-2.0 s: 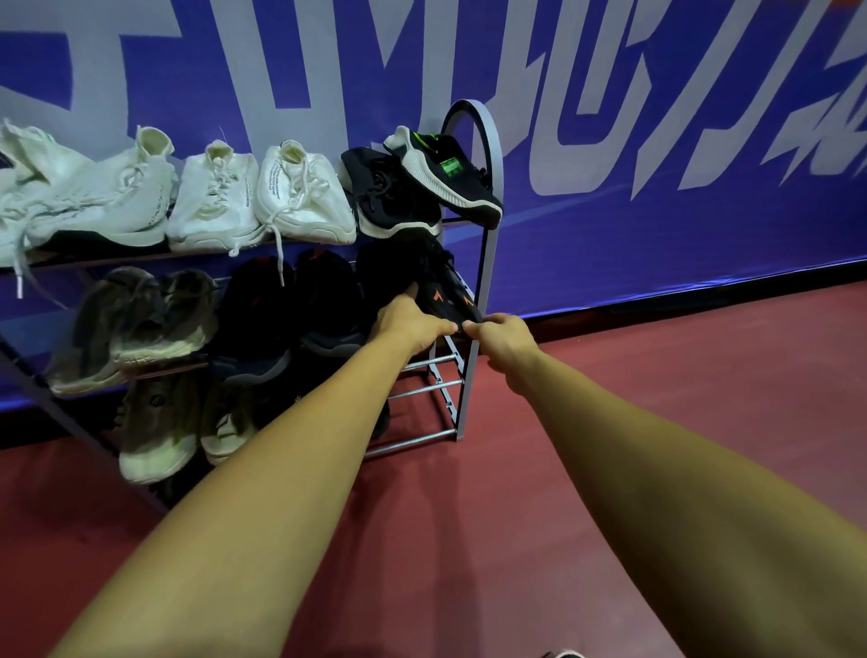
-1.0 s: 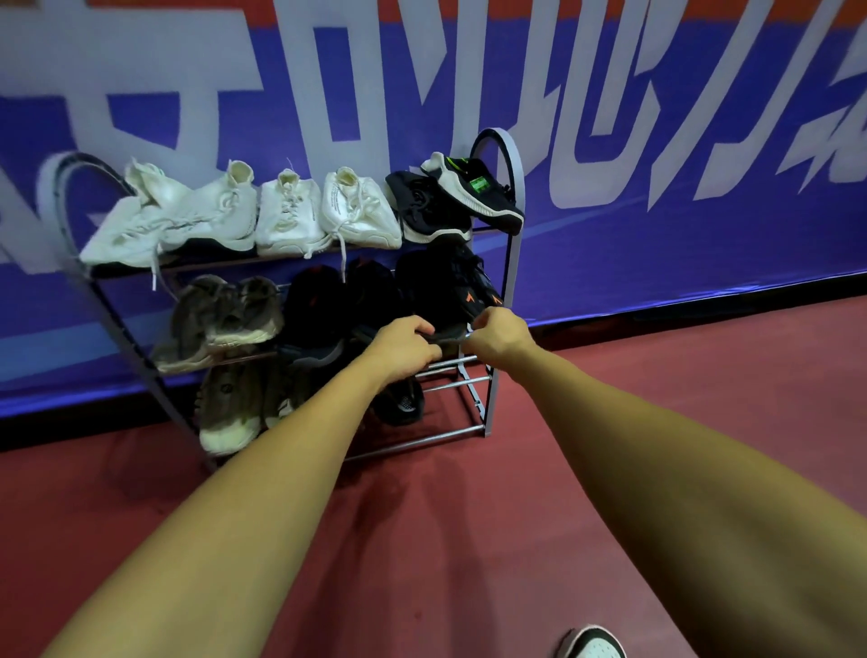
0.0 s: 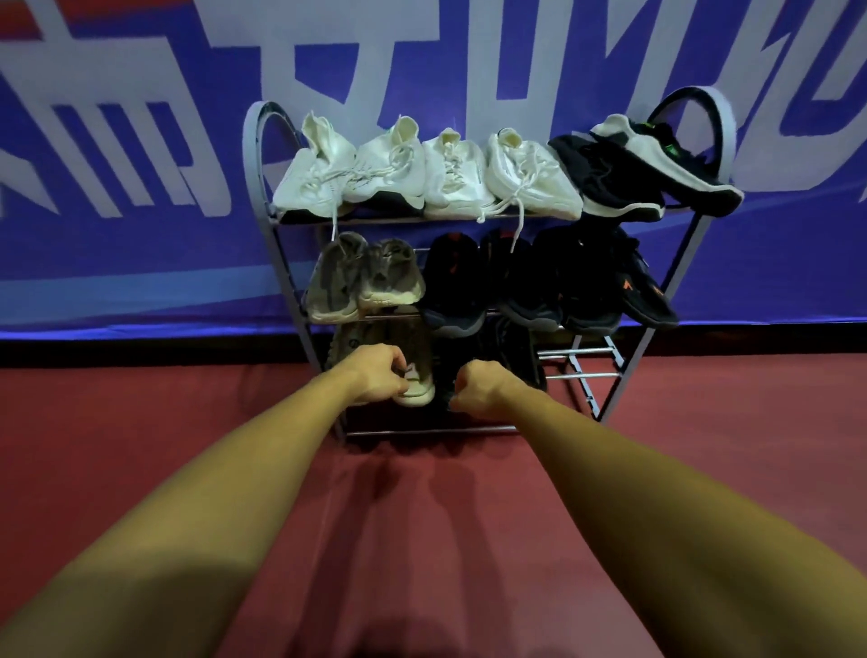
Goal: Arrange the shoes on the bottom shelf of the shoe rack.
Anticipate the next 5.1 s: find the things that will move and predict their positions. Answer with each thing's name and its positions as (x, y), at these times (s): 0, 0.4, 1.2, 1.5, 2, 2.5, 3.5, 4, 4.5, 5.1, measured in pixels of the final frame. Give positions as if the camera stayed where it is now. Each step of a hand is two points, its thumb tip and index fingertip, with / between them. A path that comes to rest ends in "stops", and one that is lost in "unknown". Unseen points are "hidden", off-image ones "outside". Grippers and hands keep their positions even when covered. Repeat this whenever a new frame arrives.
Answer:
cream lace-up sneaker: (412, 364) (412, 364) (403, 362) (412, 367) (429, 385) (413, 404) (412, 386) (416, 363) (400, 359) (408, 364)
left hand: (406, 386)/(403, 371) (391, 378)/(386, 368) (397, 374)/(391, 382) (403, 347)/(395, 369) (411, 373)/(417, 343) (425, 381)/(421, 369) (411, 364)/(403, 359) (400, 395)/(401, 376) (391, 388)/(387, 369) (407, 405)/(394, 389)
right hand: (453, 406)/(462, 400) (405, 396)/(420, 390) (418, 385)/(417, 390) (431, 388)/(432, 389) (465, 391)/(458, 387) (466, 380)/(457, 383) (436, 409)/(437, 409) (439, 385)/(443, 376) (423, 391)/(425, 383) (454, 388)/(441, 381)

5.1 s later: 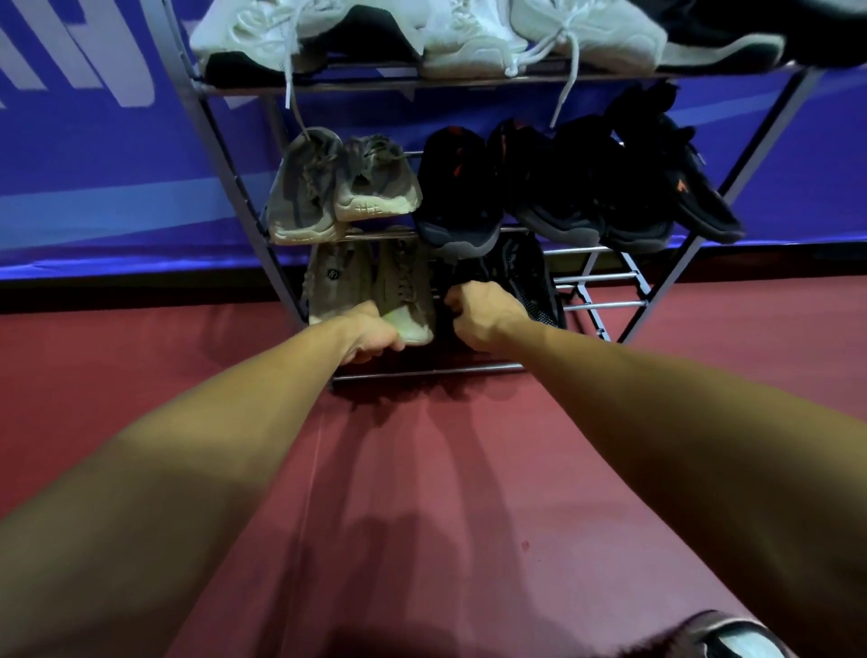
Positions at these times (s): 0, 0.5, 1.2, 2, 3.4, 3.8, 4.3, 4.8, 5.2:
cream lace-up sneaker: (405, 294) (413, 275) stops
black sneaker with gray mesh: (461, 275) (461, 275) (461, 275) (475, 302) (521, 370) (508, 412) (508, 384) (511, 362) (507, 340)
black sneaker with gray markings: (528, 278) (530, 286) (545, 282) (554, 270) (584, 275) stops
left hand: (403, 345)/(386, 327) (495, 318)/(487, 313) (516, 323)/(516, 319) (487, 296)/(479, 298) (495, 370)/(514, 334) (538, 410)/(510, 365) (518, 329)/(495, 352) (503, 302)/(497, 341) (480, 365)/(491, 356)
right hand: (460, 323)/(443, 315) (539, 313)/(536, 312) (559, 320)/(567, 330) (520, 311)/(531, 309) (564, 340)/(545, 339) (589, 356)/(561, 347) (559, 346)/(565, 353) (548, 371)/(551, 371) (533, 362)/(539, 353)

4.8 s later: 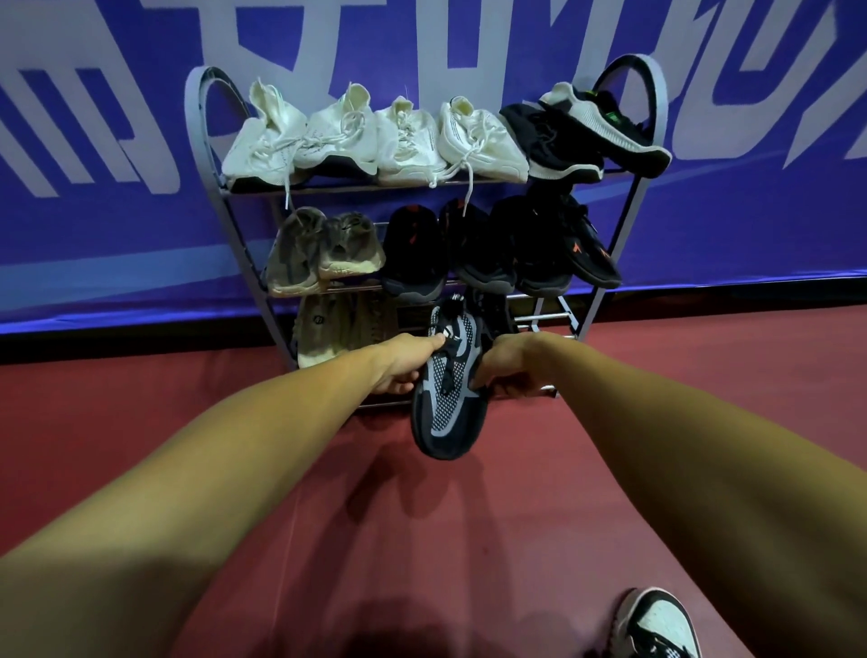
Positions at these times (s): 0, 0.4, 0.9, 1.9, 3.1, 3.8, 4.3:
black sneaker with gray mesh: (450, 380) (449, 365) (449, 344) (442, 331) (432, 327) stops
left hand: (444, 336)/(441, 365) (431, 386)/(439, 378) (431, 362)/(427, 331) (426, 342)/(418, 341) (362, 271)/(375, 287) (426, 275)/(425, 293) (424, 272)/(424, 293)
right hand: (481, 387)/(482, 387) (473, 383)/(477, 375) (464, 371)/(471, 362) (449, 357)/(452, 354) (437, 259)/(433, 267) (482, 273)/(483, 281) (486, 272)/(489, 278)

